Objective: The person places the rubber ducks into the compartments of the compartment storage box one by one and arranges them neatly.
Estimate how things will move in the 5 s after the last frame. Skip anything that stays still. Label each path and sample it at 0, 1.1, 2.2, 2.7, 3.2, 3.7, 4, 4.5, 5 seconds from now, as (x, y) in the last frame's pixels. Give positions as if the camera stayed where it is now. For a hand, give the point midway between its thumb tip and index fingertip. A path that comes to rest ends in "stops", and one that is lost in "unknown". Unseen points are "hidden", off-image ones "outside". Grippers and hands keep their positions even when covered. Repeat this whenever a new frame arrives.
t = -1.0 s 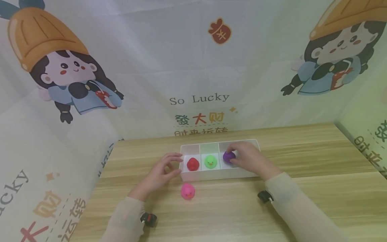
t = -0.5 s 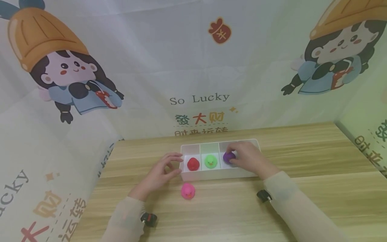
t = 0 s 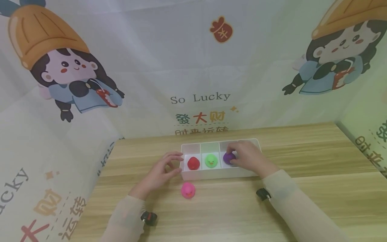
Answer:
right hand: (222, 156) (221, 154) (210, 162) (202, 166) (196, 171) (189, 177) (186, 179) (184, 182) (182, 184)

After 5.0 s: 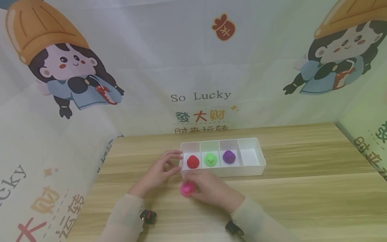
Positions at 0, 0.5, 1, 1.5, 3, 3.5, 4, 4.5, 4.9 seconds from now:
pink rubber duck: (187, 189) (187, 189) (188, 188) (193, 187) (212, 175) (218, 170) (227, 167) (234, 164) (239, 161)
right hand: (182, 183) (181, 183) (181, 183) (185, 181) (205, 169) (212, 167) (219, 164) (226, 161) (230, 159)

